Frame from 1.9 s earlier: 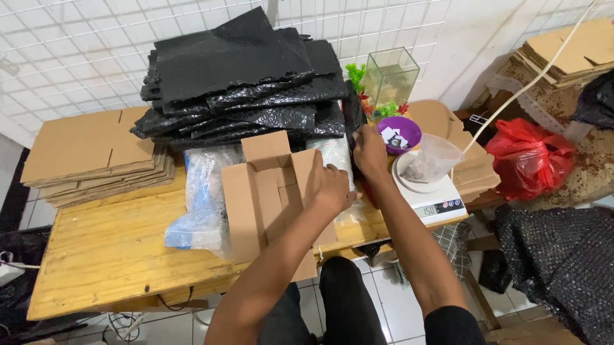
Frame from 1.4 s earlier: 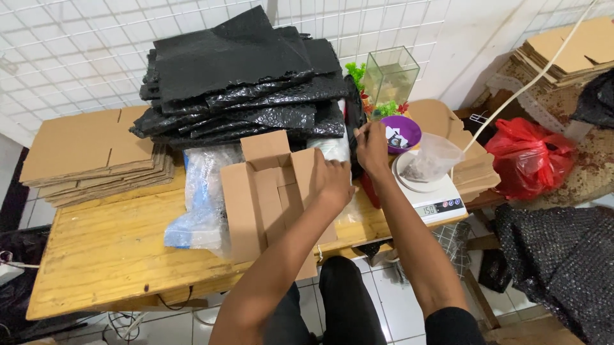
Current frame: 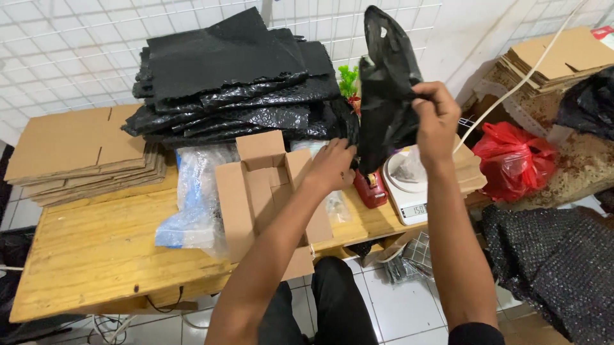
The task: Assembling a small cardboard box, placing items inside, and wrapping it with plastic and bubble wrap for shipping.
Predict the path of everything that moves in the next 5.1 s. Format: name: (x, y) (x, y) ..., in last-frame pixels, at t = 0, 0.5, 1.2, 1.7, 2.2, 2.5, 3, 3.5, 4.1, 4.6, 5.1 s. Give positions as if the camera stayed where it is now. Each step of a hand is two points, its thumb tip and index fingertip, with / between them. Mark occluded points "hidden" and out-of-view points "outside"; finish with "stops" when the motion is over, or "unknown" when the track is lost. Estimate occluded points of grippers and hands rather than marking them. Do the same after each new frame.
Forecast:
black plastic carrier bag: (387, 91) (372, 173) (307, 182) (304, 192) (293, 203) (294, 207) (306, 161) (317, 173) (263, 166) (287, 184) (268, 186)
left hand: (352, 170)/(354, 152) (344, 145)/(338, 109) (254, 141)/(233, 135) (276, 159)/(265, 156) (252, 160)/(243, 171) (245, 158)/(239, 172) (327, 244)/(320, 201) (303, 221)/(310, 205) (225, 153)/(218, 143) (212, 182)/(192, 170) (172, 167)/(172, 171)
right hand: (414, 101)/(409, 92) (405, 142)/(399, 134) (367, 148)/(369, 134) (348, 153)/(343, 144) (347, 163)/(351, 163) (351, 159)/(362, 173) (353, 107)/(351, 126) (370, 88)/(360, 108) (303, 220)/(303, 167) (348, 165)/(345, 153) (351, 182)/(344, 166)

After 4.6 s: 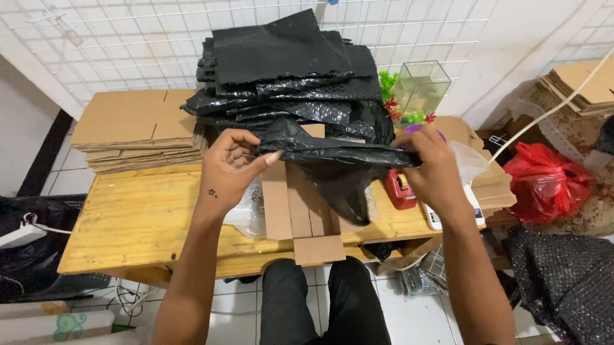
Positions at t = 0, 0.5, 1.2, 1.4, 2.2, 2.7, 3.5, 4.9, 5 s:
black plastic carrier bag: (336, 168) (320, 166) (314, 170) (316, 170) (346, 177) (355, 181) (354, 178) (342, 181) (342, 181)
left hand: (271, 156)/(254, 144) (236, 140)/(237, 143) (226, 126)/(240, 121) (226, 121)/(242, 125) (290, 122)/(280, 129) (318, 167)/(321, 147) (315, 202)/(323, 176) (442, 177)/(438, 171) (439, 179)/(433, 173)
right hand: (393, 159)/(392, 146) (398, 172)/(394, 155) (411, 186)/(396, 170) (413, 186)/(398, 174) (430, 119)/(432, 115) (421, 113)/(418, 122) (400, 121)/(403, 117) (478, 182)/(473, 174) (474, 182)/(470, 175)

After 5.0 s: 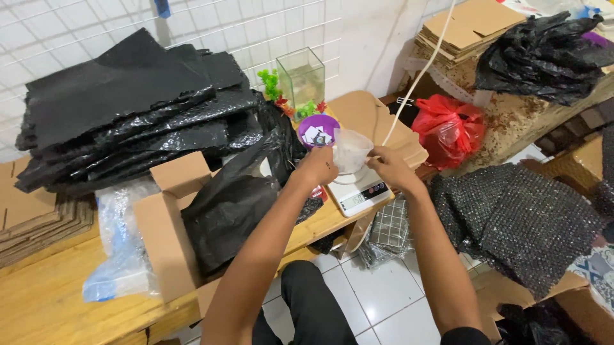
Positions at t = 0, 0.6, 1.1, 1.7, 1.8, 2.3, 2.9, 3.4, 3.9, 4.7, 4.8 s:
left hand: (335, 169)/(331, 163) (334, 166)/(336, 165) (331, 159)/(335, 158) (337, 159)/(336, 152) (340, 165)/(337, 162) (336, 156)/(338, 154) (346, 147)/(347, 141) (339, 145)/(341, 136) (336, 124)/(337, 114) (326, 116)/(328, 119) (325, 115)/(328, 117)
right hand: (368, 161)/(365, 154) (363, 156)/(362, 154) (366, 155)/(367, 154) (358, 160)/(357, 151) (360, 165)/(356, 158) (366, 162)/(359, 150) (364, 143)/(355, 140) (363, 150)/(359, 137) (366, 130)/(366, 119) (382, 109)/(379, 103) (380, 109)/(379, 102)

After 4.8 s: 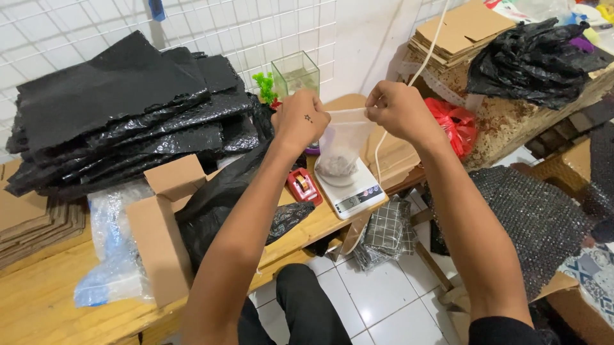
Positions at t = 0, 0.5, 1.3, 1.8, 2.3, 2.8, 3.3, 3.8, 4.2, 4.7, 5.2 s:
clear zip bag of small pebbles: (341, 147) (342, 146) (341, 145) (341, 145) (342, 143) (345, 141) (342, 142) (340, 140) (342, 147) (323, 167) (332, 157)
left hand: (318, 118)/(321, 120) (317, 115)/(319, 120) (320, 113)/(321, 111) (324, 115)/(323, 115) (334, 130)/(329, 130) (334, 119)/(333, 125) (326, 106)/(330, 103) (301, 92)/(308, 90) (313, 132)/(310, 113) (274, 139)/(280, 131) (252, 184)/(257, 153)
right hand: (372, 112)/(371, 106) (374, 113)/(373, 109) (370, 113)/(364, 106) (370, 113)/(365, 108) (369, 106)/(366, 95) (384, 97)/(390, 85) (353, 143)/(347, 136) (351, 138)/(343, 136) (351, 134)/(344, 140) (342, 152)/(334, 162) (347, 147)/(341, 163)

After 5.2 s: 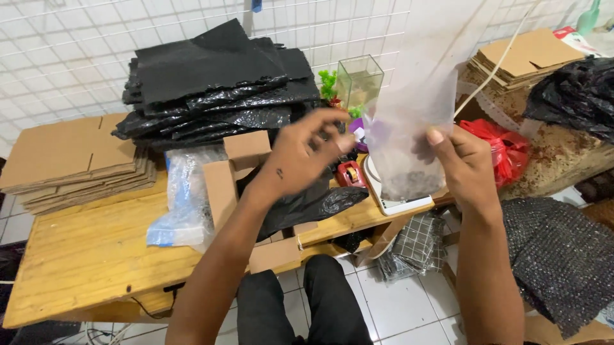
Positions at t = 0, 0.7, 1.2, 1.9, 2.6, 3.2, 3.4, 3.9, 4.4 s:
clear zip bag of small pebbles: (411, 139) (286, 169) (266, 184) (266, 234) (266, 220) (274, 229) (276, 227) (282, 234) (275, 230)
left hand: (353, 142)/(353, 121) (281, 197)/(283, 216) (247, 213)/(250, 240) (246, 211)/(256, 221) (261, 215)/(260, 205) (269, 226)/(265, 213) (271, 226)/(268, 212) (273, 235)/(273, 214) (265, 230)/(265, 207)
right hand: (429, 131)/(417, 146) (313, 154)/(304, 179) (295, 161)/(293, 174) (279, 218)/(261, 227) (284, 244)/(272, 225) (300, 231)/(293, 197) (301, 233)/(297, 197) (303, 217)/(304, 192) (308, 258)/(287, 229)

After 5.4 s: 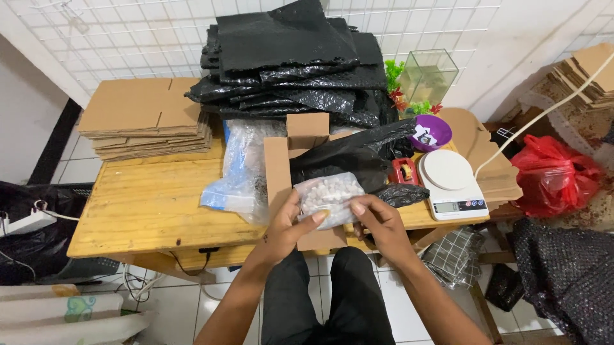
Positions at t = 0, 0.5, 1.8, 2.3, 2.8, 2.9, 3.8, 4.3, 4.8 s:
black plastic carrier bag: (347, 160) (347, 160) (347, 160) (347, 160) (347, 160) (347, 160) (357, 163) (355, 172) (352, 170)
clear zip bag of small pebbles: (329, 200) (333, 209) (333, 208) (348, 211) (362, 195) (370, 194) (413, 166) (405, 178) (389, 191)
left hand: (320, 220)/(316, 185) (314, 220)/(323, 188) (327, 219)/(328, 182) (347, 215)/(363, 189) (366, 182)/(355, 157) (367, 166)/(357, 146) (406, 210)/(394, 211) (369, 196)/(359, 206) (372, 206)/(385, 191)
right hand: (357, 205)/(347, 201) (361, 219)/(365, 180) (360, 224)/(363, 181) (344, 231)/(329, 182) (358, 212)/(351, 185) (365, 208)/(359, 189) (408, 178)/(410, 160) (401, 193)/(397, 176) (386, 199)/(374, 195)

